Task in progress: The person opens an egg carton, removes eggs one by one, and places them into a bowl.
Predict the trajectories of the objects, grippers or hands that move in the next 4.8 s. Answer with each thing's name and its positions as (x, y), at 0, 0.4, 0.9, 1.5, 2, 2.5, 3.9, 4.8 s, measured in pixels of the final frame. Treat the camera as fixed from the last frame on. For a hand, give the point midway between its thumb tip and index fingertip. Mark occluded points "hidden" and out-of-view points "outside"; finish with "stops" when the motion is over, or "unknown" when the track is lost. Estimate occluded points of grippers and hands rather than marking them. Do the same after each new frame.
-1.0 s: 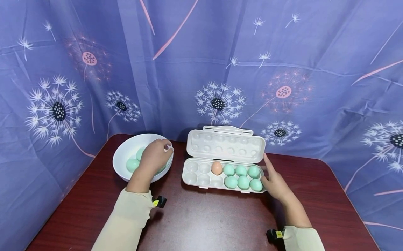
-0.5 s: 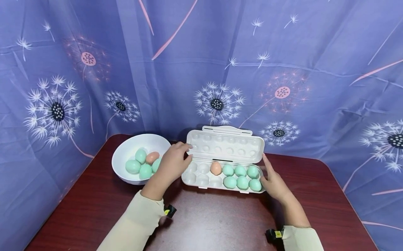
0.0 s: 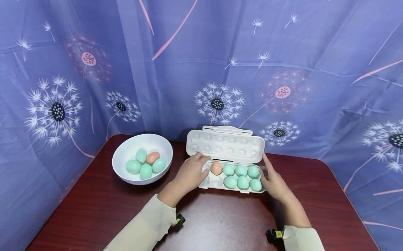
brown egg: (216, 168) (216, 168) (217, 168) (217, 169) (217, 168) (216, 164) (181, 143) (161, 146)
left hand: (212, 164) (217, 165) (221, 167) (220, 168) (220, 167) (219, 163) (186, 142) (164, 145)

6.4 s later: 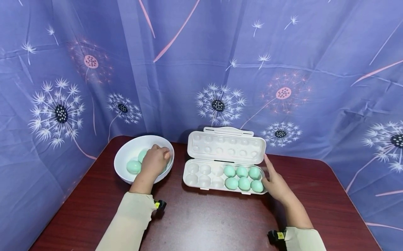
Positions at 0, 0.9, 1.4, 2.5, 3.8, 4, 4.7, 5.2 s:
left hand: (171, 152) (168, 155) (168, 151) (201, 157) (238, 182) stops

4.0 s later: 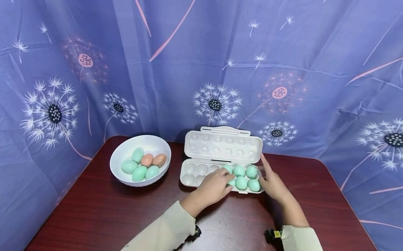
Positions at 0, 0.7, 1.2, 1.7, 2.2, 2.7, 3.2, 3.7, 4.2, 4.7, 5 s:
mint green egg: (231, 182) (231, 181) (231, 181) (229, 177) (219, 164) (195, 149) (170, 144) (164, 150) (164, 154) (164, 158) (164, 160)
left hand: (236, 182) (235, 182) (236, 181) (234, 175) (224, 164) (199, 147) (174, 141) (167, 147) (167, 152) (167, 156) (166, 158)

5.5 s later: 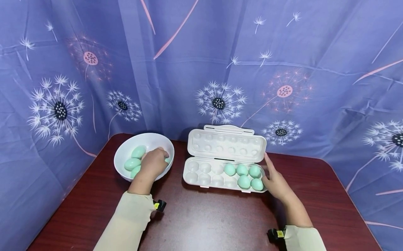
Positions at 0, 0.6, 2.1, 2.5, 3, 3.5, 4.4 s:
left hand: (169, 160) (170, 155) (228, 166) (235, 168) stops

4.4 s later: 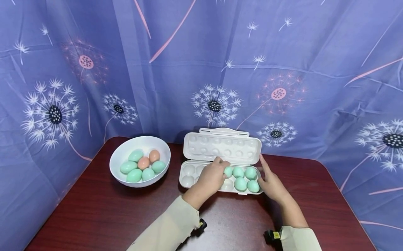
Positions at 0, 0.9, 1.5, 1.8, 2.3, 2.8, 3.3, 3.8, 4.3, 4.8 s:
mint green egg: (228, 172) (205, 158) (179, 150) (167, 146) (160, 150) (161, 154) (162, 155) (162, 157) (163, 160) (163, 161)
left hand: (230, 171) (208, 158) (183, 149) (170, 146) (162, 148) (164, 152) (165, 154) (163, 155) stops

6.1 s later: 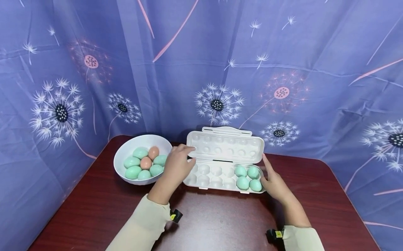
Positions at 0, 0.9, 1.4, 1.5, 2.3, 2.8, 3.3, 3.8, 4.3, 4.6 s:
mint green egg: (242, 183) (242, 183) (247, 183) (247, 183) (244, 184) (244, 183) (243, 180) (236, 172) (218, 162) (202, 152)
left hand: (197, 153) (245, 180) (251, 183) (250, 183) (248, 183) (247, 183) (247, 180) (240, 171) (222, 162) (206, 152)

